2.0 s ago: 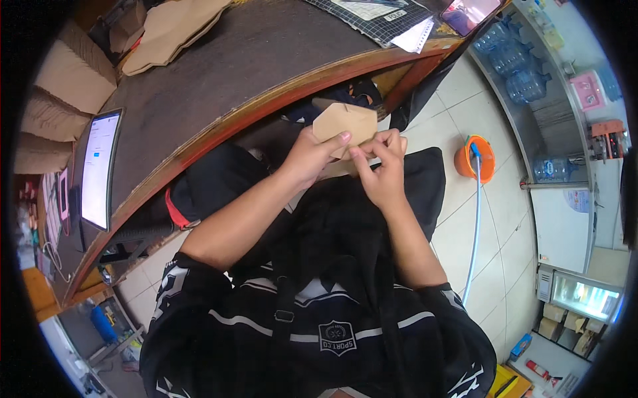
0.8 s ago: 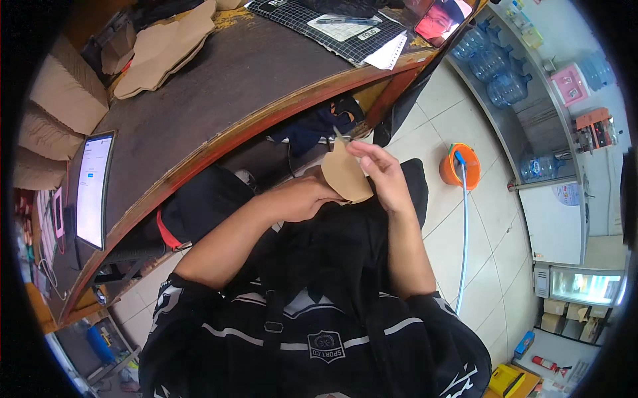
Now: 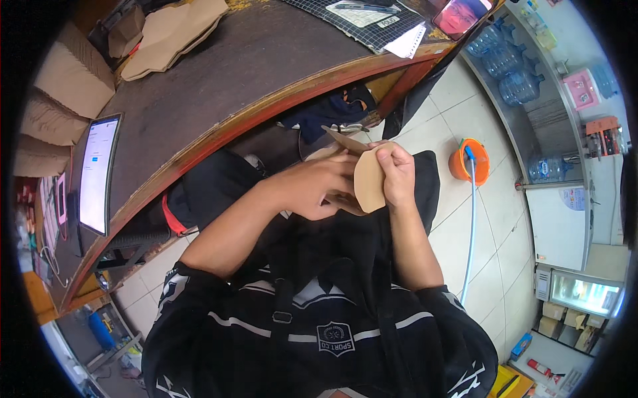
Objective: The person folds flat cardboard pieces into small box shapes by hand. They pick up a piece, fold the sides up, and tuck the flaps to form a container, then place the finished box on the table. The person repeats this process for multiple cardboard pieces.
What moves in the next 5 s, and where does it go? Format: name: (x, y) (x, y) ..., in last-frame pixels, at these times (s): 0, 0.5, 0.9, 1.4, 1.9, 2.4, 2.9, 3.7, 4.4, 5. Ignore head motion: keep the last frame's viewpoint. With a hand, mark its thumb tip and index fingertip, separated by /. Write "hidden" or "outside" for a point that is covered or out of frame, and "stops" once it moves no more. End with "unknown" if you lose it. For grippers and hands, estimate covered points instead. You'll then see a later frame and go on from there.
brown cardboard folding box: (363, 177) (349, 146) (346, 136) (348, 138) (343, 139) (342, 133) (355, 156) (349, 176) (338, 177) (342, 182)
left hand: (337, 208)/(363, 195) (347, 148)/(353, 138) (346, 145)/(349, 136) (345, 149)/(350, 134) (330, 143)/(350, 128) (337, 148)/(347, 125) (349, 162)/(357, 146) (351, 167)/(351, 164) (358, 174)/(355, 181) (360, 172)/(357, 188)
right hand: (377, 150)/(370, 144) (357, 174)/(364, 170) (360, 159)/(369, 165) (355, 162)/(378, 133) (351, 162)/(380, 114) (356, 160)/(383, 118) (375, 144)/(378, 123) (362, 174)/(364, 162) (360, 180)/(370, 178) (363, 187)/(369, 181)

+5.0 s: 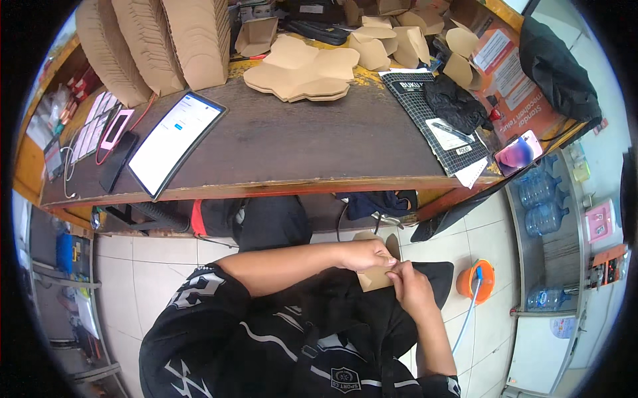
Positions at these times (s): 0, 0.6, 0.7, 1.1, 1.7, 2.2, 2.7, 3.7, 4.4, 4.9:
brown cardboard folding box: (377, 265) (383, 265) (386, 268) (418, 251) (399, 246) (380, 246) (351, 306) (333, 308) outside (339, 10)
left hand: (395, 262)/(385, 274) (396, 262)/(392, 271) (395, 265)/(392, 271) (384, 285)/(394, 222) (366, 257)/(381, 185) (354, 213)/(354, 173) (295, 305)/(335, 290) (305, 316)/(318, 307) (261, 138)/(253, 112) (330, 101)/(329, 84)
right hand: (392, 275)/(400, 272) (388, 274)/(413, 263) (385, 283)/(407, 263) (388, 275)/(430, 247) (385, 267)/(410, 235) (381, 265)/(412, 245) (359, 324)/(386, 288) (341, 329)/(367, 293) (386, 72)/(397, 41) (377, 273)/(386, 252)

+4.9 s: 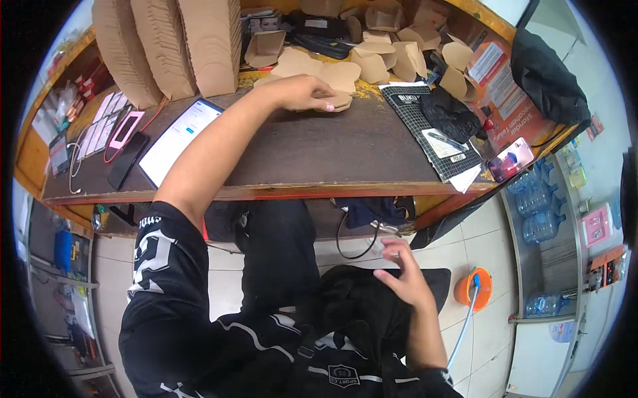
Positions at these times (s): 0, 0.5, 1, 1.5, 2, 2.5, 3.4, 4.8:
brown cardboard folding box: (341, 28) (336, 45) (336, 45) (336, 45) hidden hidden hidden hidden
brown cardboard folding box: (311, 76) (314, 72) (372, 160) (377, 261) (374, 272) (370, 274) (371, 250) (375, 255)
left hand: (331, 111)/(330, 95) (314, 64)/(313, 58) (345, 143)/(344, 138) (380, 240)/(388, 228) (376, 273)/(378, 270) (376, 259)/(383, 264) (356, 220)/(371, 222) (382, 259)/(386, 250)
right hand: (375, 274)/(383, 253) (363, 289)/(371, 272) (403, 249)/(425, 233) (404, 242)/(409, 240) (384, 281)/(393, 280) (380, 277)/(402, 273) (364, 279)/(377, 267) (391, 268)/(395, 272)

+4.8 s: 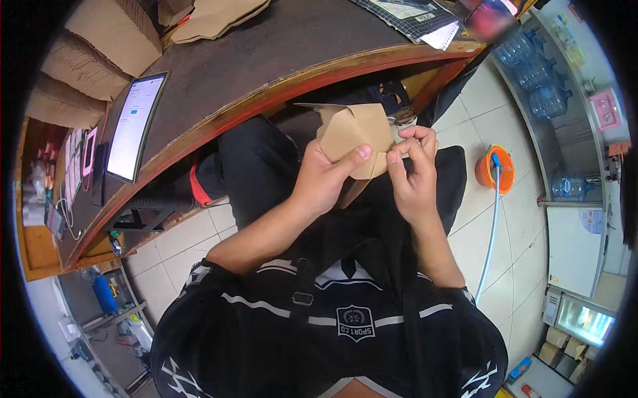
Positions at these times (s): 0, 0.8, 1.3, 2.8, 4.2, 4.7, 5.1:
brown cardboard folding box: (356, 142) (371, 158) (386, 169) (365, 124) (361, 178) (374, 200) (379, 204)
left hand: (366, 146)/(370, 134) (366, 168)/(380, 140) (359, 212)/(384, 206) (362, 138)/(367, 125) (367, 168)/(369, 158) (386, 205)/(383, 196) (386, 202)/(383, 200)
right hand: (385, 155)/(392, 158) (381, 161)/(404, 136) (400, 150)/(396, 122) (381, 160)/(392, 164) (379, 168)/(383, 165) (388, 208)/(403, 204) (397, 215)/(399, 209)

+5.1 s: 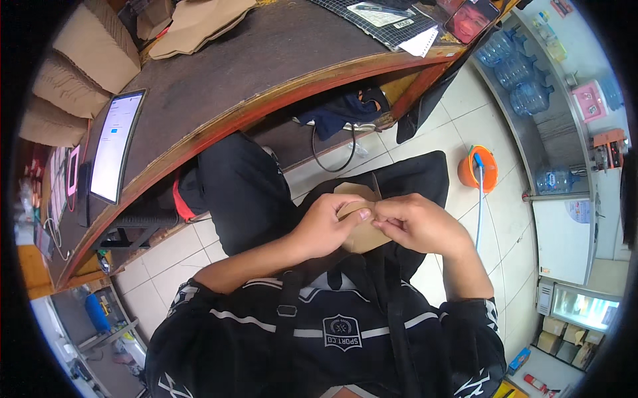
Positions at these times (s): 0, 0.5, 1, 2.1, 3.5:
brown cardboard folding box: (361, 217) (357, 215) (363, 197) (338, 164) (342, 208)
left hand: (368, 214)/(365, 212) (365, 207)/(368, 214) (362, 217)/(373, 221) (311, 185)/(280, 168) (305, 212)/(324, 161)
right hand: (379, 227)/(382, 221) (385, 224)/(385, 219) (362, 236)/(398, 199) (350, 164)/(358, 118) (356, 245)/(331, 219)

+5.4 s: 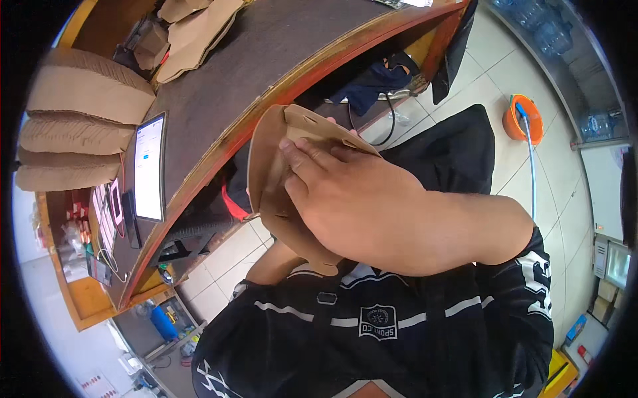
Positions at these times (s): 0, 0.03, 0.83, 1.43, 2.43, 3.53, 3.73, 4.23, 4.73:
brown cardboard folding box: (297, 184) (297, 184) (309, 163) (177, 131) hidden hidden hidden hidden hidden
brown die-cut cardboard piece: (197, 40) (197, 40) (197, 40) (197, 40) (207, 25) (386, 148) (383, 142) (385, 133) (369, 122)
left hand: (245, 192)/(294, 117) (245, 192)/(294, 117) (234, 190)/(272, 118) (234, 173)/(245, 155) (222, 35)/(224, 31) (371, 126)/(373, 99) (378, 117)/(378, 97) (393, 132)/(393, 122) (385, 128)/(391, 123)
right hand: (334, 208)/(301, 168) (334, 208)/(300, 168) (358, 222)/(336, 126) (227, 84)/(188, 77) (414, 173)/(412, 148) (413, 108)/(419, 100) (409, 115)/(406, 105) (411, 138)/(416, 127) (409, 136)/(418, 131)

